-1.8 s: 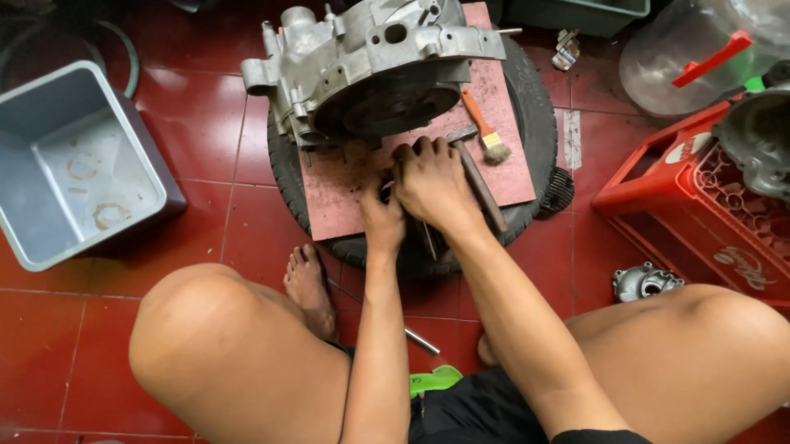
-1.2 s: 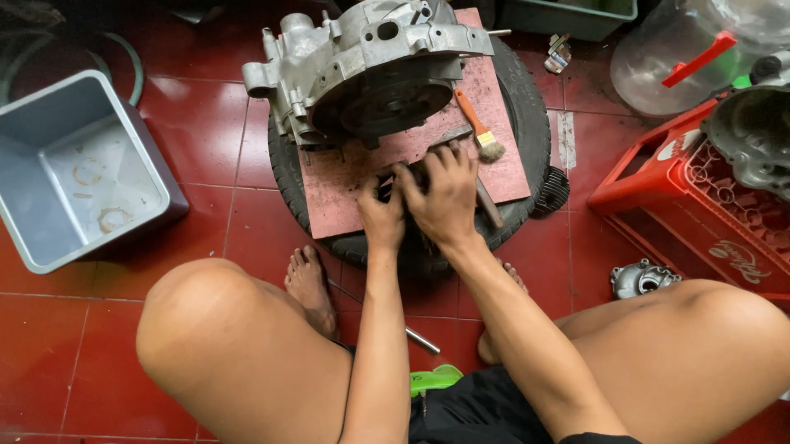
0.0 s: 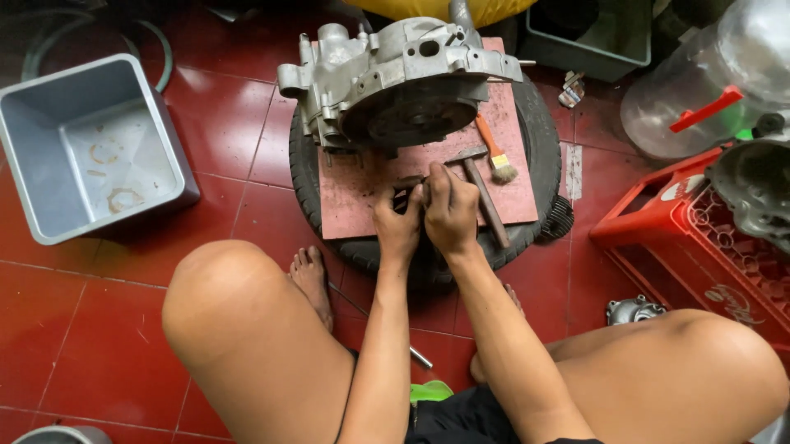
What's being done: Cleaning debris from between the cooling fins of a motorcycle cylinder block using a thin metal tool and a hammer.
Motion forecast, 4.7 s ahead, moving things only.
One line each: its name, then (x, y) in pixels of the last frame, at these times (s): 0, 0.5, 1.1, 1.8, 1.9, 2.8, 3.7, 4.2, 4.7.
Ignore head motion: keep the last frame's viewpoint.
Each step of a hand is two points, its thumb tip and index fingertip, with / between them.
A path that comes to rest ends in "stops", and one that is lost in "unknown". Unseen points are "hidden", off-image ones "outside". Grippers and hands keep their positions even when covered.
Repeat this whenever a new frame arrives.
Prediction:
black finned cylinder block: (420, 210) (422, 218) (435, 209) (445, 213) (443, 212) (434, 204) (435, 203) (436, 205) (437, 210)
thin metal scraping tool: hidden hidden (447, 231) (492, 256) (474, 249) (444, 220) (440, 221) (442, 218) (450, 220)
right hand: (436, 164)/(426, 199) (428, 155)/(419, 192) (470, 197)/(443, 231) (559, 227)/(516, 258) (541, 223)/(501, 248) (473, 183)/(449, 215) (462, 189)/(445, 214) (474, 180)/(449, 216) (483, 177)/(454, 217)

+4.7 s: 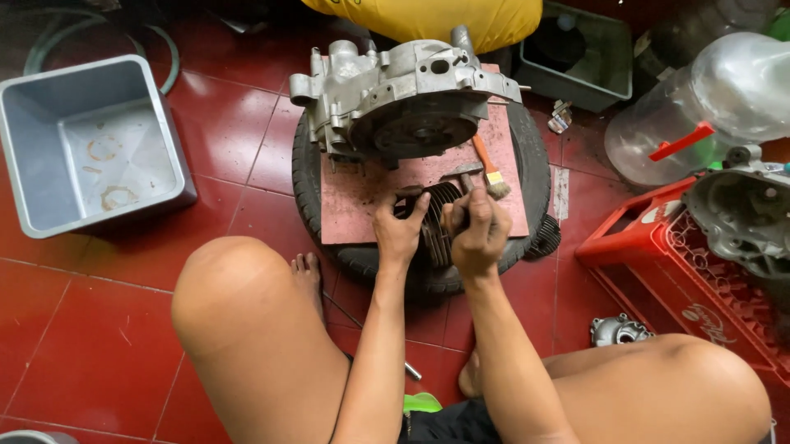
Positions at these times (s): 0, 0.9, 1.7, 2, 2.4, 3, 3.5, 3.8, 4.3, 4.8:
thin metal scraping tool: (452, 224) hidden hidden (450, 226) (450, 226) (461, 240) (450, 237) (448, 237) (449, 230) (454, 238)
right hand: (484, 186)/(455, 222) (450, 191)/(437, 227) (460, 192)/(439, 226) (484, 191)/(453, 224) (484, 198)/(456, 227) (497, 214)/(470, 243) (478, 213)/(455, 242) (483, 214)/(450, 235) (471, 198)/(450, 231) (493, 215)/(460, 236)

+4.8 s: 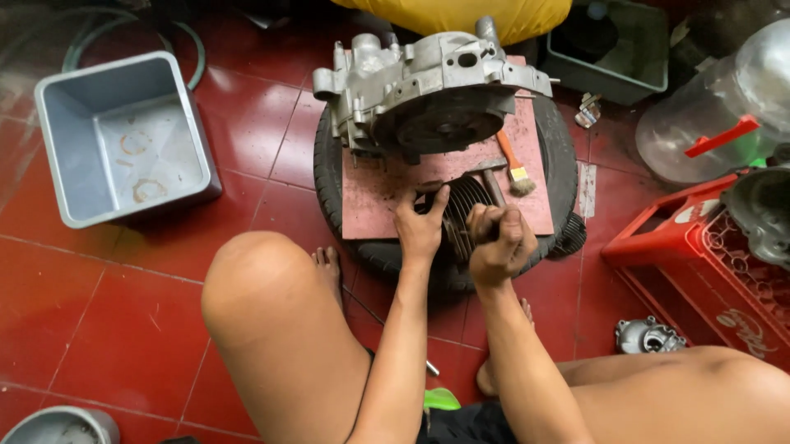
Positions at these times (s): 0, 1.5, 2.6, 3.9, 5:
black finned cylinder block: (459, 210) (455, 216) (457, 196) (477, 201) (467, 212)
thin metal scraping tool: (478, 231) (516, 214) (496, 209) hidden (499, 220)
left hand: (449, 187)/(436, 188) (417, 194)/(409, 197) (433, 177)/(423, 170) (489, 179)/(477, 183) (487, 190)/(475, 180)
right hand: (519, 208)/(485, 229) (552, 172)/(535, 190) (489, 190)/(476, 212) (501, 191)/(483, 219) (535, 195)/(503, 215)

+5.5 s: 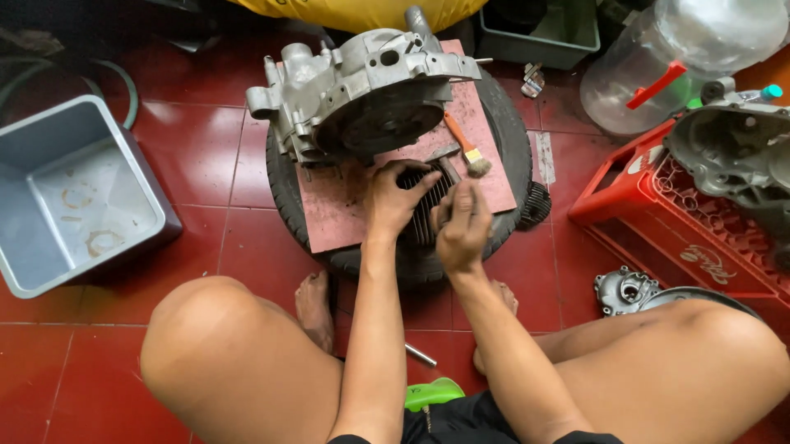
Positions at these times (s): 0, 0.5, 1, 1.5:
right hand: (472, 182)/(447, 205) (462, 184)/(440, 209) (452, 187)/(434, 210) (477, 184)/(457, 210)

